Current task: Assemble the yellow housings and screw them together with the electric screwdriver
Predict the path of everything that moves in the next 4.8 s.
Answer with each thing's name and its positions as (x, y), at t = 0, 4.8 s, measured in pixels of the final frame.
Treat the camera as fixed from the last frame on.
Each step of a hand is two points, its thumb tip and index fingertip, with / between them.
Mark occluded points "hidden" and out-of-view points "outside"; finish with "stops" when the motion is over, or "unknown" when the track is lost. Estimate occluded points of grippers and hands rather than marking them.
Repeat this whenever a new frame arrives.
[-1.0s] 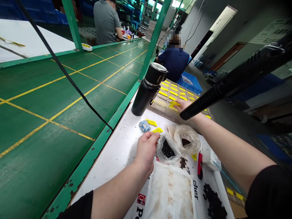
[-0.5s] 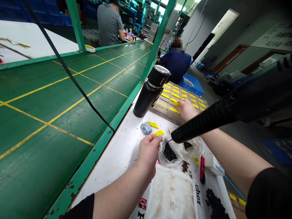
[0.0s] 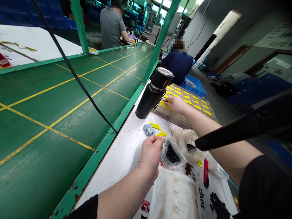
right hand: (163, 103)/(165, 103) (186, 105)/(188, 106)

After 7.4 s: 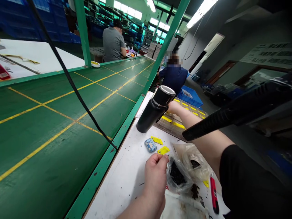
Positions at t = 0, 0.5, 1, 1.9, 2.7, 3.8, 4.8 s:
yellow housing half: hidden hidden hidden (196, 207) (178, 203) (174, 203) (174, 202)
yellow housing half: hidden hidden hidden outside (196, 216) (196, 213) (196, 213)
left hand: (167, 155)/(165, 163) (168, 154)/(165, 165) (167, 154)/(164, 162) (200, 208)/(201, 206) (180, 205)/(178, 199) (176, 206)/(173, 201) (176, 205)/(172, 197)

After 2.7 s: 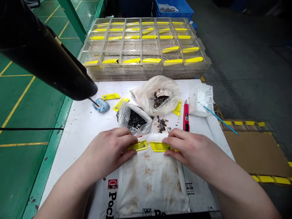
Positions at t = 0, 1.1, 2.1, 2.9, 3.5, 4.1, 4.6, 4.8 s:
yellow housing half: hidden hidden hidden hidden hidden hidden (163, 171) (150, 168)
bunch of yellow housing halves: hidden hidden hidden hidden hidden (168, 161) (168, 159) (188, 157)
left hand: (135, 149)/(137, 143) (133, 150)/(134, 147) (134, 149)/(134, 143) (134, 149)/(133, 145) (136, 150)/(135, 144) (158, 177)/(156, 167) (163, 174)/(157, 168) (146, 166)/(142, 165)
right hand: (167, 151)/(164, 145) (168, 147)/(165, 142) (168, 146)/(165, 143) (167, 146)/(165, 142) (167, 147)/(165, 142) (154, 166)/(152, 156) (149, 176)/(152, 147) (161, 168)/(167, 143)

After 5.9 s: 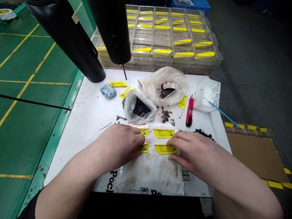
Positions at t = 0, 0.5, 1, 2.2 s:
left hand: (138, 150)/(136, 148) (138, 148)/(136, 146) (138, 145)/(135, 143) (139, 145)/(136, 143)
right hand: (172, 153)/(168, 147) (170, 149)/(170, 146) (169, 148)/(167, 144) (168, 146)/(165, 143)

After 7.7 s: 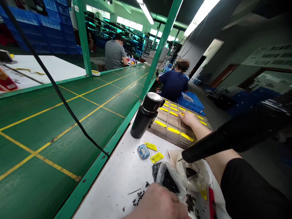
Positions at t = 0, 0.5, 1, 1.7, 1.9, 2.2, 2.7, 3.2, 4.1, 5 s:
left hand: outside/(175, 218) outside/(176, 218) outside outside outside outside outside outside outside outside

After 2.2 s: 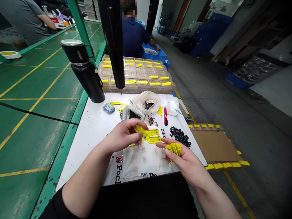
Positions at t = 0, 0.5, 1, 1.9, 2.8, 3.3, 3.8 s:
yellow housing half: (141, 130) (140, 144) (143, 151) (139, 152) (137, 150) stops
bunch of yellow housing halves: (174, 149) (166, 160) (160, 157) (170, 156) stops
left hand: (144, 135)/(147, 130) (139, 146)/(138, 143) (142, 151)/(139, 153) (136, 157)/(136, 149) (136, 155)/(135, 147) stops
right hand: (166, 150)/(162, 141) (165, 155)/(156, 153) (156, 152)/(152, 150) (164, 153)/(160, 144) stops

